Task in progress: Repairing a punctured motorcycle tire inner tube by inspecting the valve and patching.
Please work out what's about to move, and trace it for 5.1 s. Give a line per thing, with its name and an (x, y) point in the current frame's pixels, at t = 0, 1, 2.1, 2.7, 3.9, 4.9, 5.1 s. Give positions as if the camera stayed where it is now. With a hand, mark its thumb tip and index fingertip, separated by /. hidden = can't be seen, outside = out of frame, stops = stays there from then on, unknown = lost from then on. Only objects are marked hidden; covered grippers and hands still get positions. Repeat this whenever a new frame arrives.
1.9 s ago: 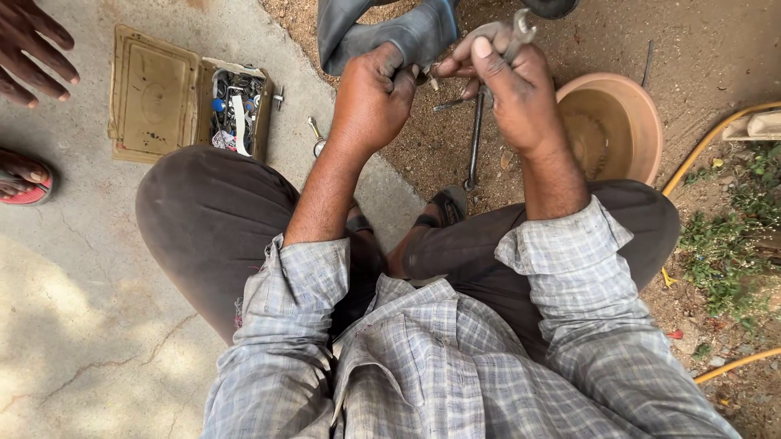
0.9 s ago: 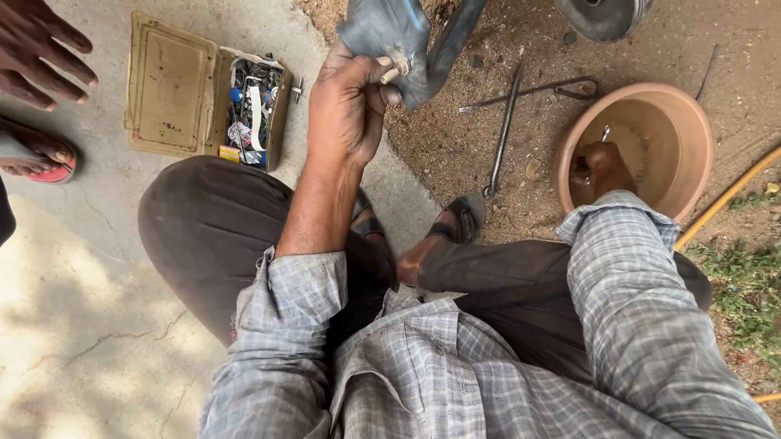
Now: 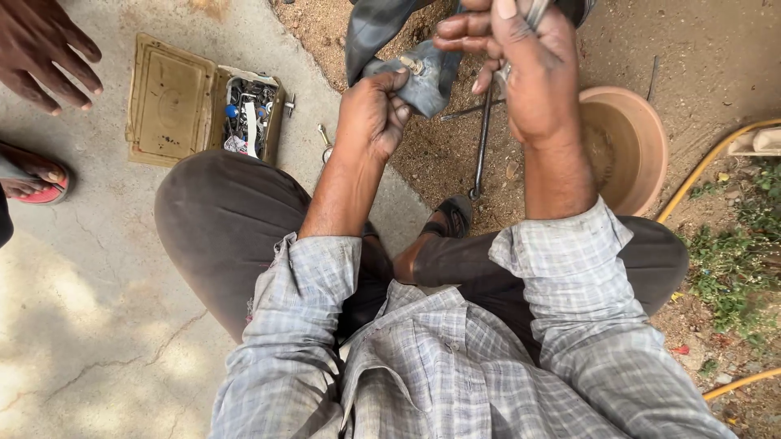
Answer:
black rubber inner tube: (409, 61) (389, 32) (411, 34) (403, 63) (425, 43) (413, 38) (414, 40)
small steel open-ended wrench: (525, 30) (479, 94) (437, 110) (456, 92) (427, 118) (440, 111) (438, 113)
left hand: (400, 68)/(405, 67) (385, 49)/(388, 32) (411, 64)/(417, 64) (424, 96)/(417, 96) (426, 76)/(428, 81) (430, 76)/(420, 67) (429, 81)/(417, 60)
right hand: outside/(473, 5) (471, 111)/(472, 104) (443, 95)/(426, 100) (468, 103)/(454, 94) (445, 98)/(420, 105) (437, 103)/(428, 109) (437, 104)/(425, 111)

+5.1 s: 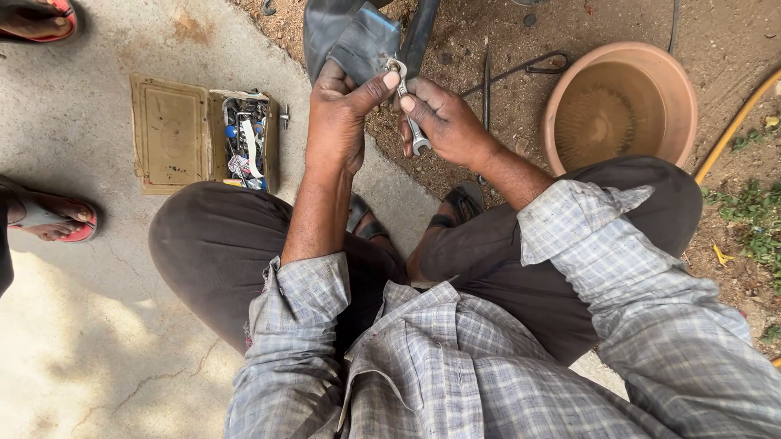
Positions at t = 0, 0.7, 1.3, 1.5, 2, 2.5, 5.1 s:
black rubber inner tube: (366, 39) (377, 59) (358, 40) (354, 42) (352, 43) (423, 87) (440, 65)
small steel open-ended wrench: (409, 107) (415, 98) (412, 93) (414, 102) (428, 127) (489, 52) (522, 4)
left hand: (388, 78)/(374, 58) (402, 113)/(380, 90) (349, 59)/(348, 61) (349, 61)/(347, 74) (343, 62)/(347, 62) (452, 187)/(462, 159) (420, 145)/(431, 115)
right hand: (404, 98)/(396, 107) (429, 113)/(419, 94) (415, 94)/(405, 104) (416, 107)/(403, 110) (431, 147)/(425, 148) outside/(470, 6) outside

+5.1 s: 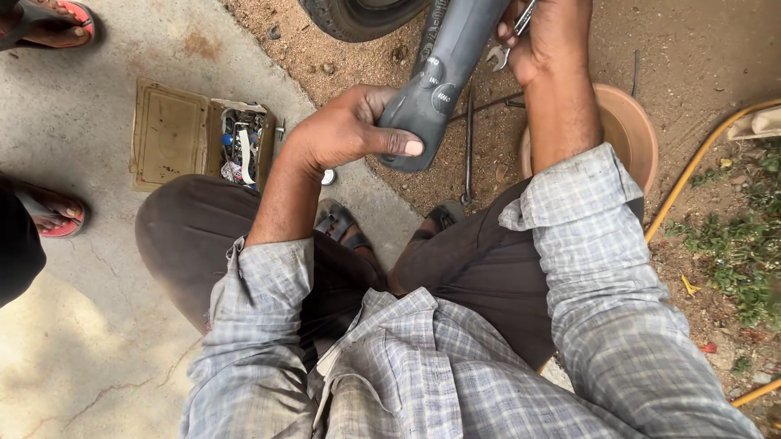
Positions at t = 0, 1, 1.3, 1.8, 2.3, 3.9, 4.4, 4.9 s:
black rubber inner tube: (439, 79) (377, 90) (372, 92) (476, 102) (526, 93) (415, 56) (491, 85) (345, 52)
small steel open-ended wrench: (515, 33) (447, 128) (434, 146) (494, 102) (573, 42) hidden hidden hidden
left hand: (417, 148)/(428, 123) (325, 14)/(323, 28) outside/(305, 24) (448, 167)/(467, 84) (425, 112)/(427, 95) (410, 99)/(412, 57) (413, 138)/(419, 114) (348, 55)/(353, 32)
right hand: outside (405, 168)/(401, 156) (430, 166)/(422, 150) outside/(551, 3) outside/(677, 21) unknown

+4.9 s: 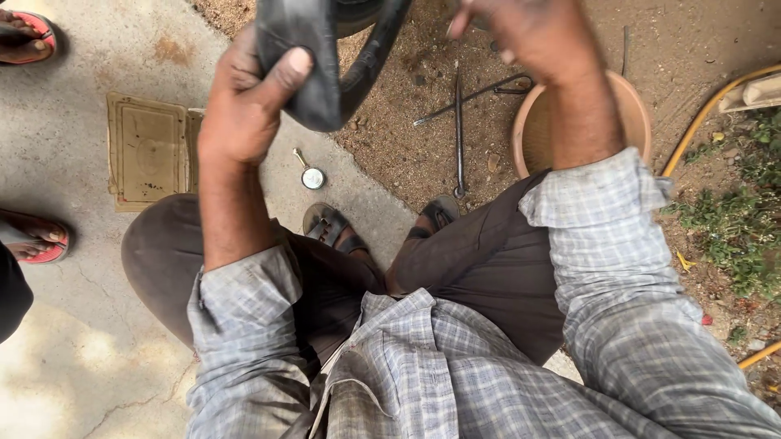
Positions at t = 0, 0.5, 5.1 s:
black rubber inner tube: (311, 61) (353, 63) (316, 141)
left hand: (314, 65)/(318, 40) (342, 57)/(347, 34) unknown
right hand: (432, 31)/(428, 9) (389, 103)/(388, 72) (398, 164)/(403, 147)

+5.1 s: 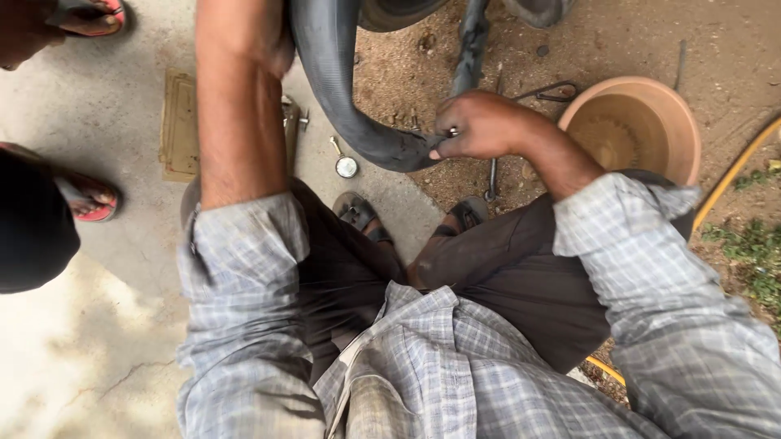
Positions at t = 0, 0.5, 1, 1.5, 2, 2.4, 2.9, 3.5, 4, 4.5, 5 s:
black rubber inner tube: (360, 128) (394, 103) (366, 82) (364, 75) (399, 109) (397, 118) (412, 150) (398, 135) (406, 111) (387, 86) (389, 100)
right hand: (439, 159)/(445, 142) (454, 102)/(469, 107) (414, 138)/(431, 128) (432, 130)/(434, 98) (436, 136)/(432, 121) (443, 139)/(440, 118) (425, 178)/(427, 168) (471, 168)/(472, 144) (434, 165)/(436, 149) (470, 159)/(466, 122) (436, 152)/(432, 150)

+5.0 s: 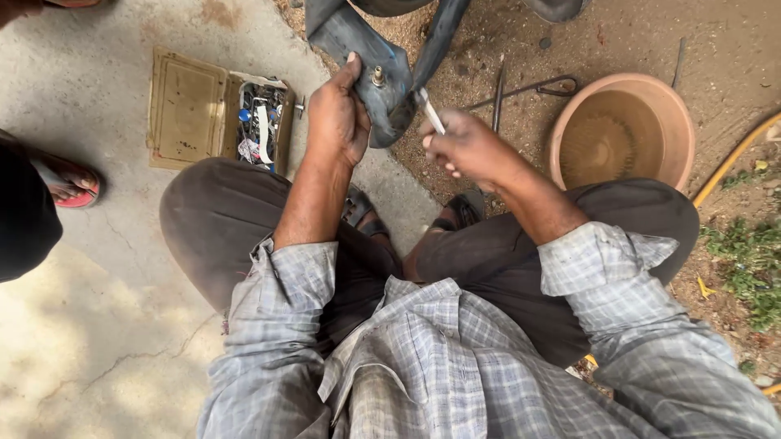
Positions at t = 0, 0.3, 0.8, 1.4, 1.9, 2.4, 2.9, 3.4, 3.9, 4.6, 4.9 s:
black rubber inner tube: (384, 79) (384, 70) (396, 69) (397, 67) (390, 66) (395, 56) (395, 48) (400, 52) (398, 56) (399, 73) (413, 67)
small steel open-ended wrench: (433, 117) (427, 100) (524, 77) (504, 84) (439, 104) (445, 120) (423, 128) (423, 128) (436, 123) (438, 124) (471, 82)
left hand: (351, 60)/(368, 62) (360, 64)/(376, 63) (365, 66)/(382, 64) (368, 60)/(385, 58) (363, 65)/(381, 66) (384, 60)/(389, 73) (404, 66)/(402, 83) (416, 74)/(410, 102) (415, 75)/(418, 91) (426, 130)/(418, 128) (426, 103)/(417, 109)
right hand: (431, 134)/(427, 133) (452, 97)/(443, 98) (467, 123)/(459, 111) (455, 125)/(450, 116) (447, 124)/(446, 117) (444, 124)/(437, 127) (428, 125)/(411, 131) (431, 122)/(416, 129) (435, 130)/(432, 128) (465, 111)/(451, 98) (518, 40)/(517, 34)

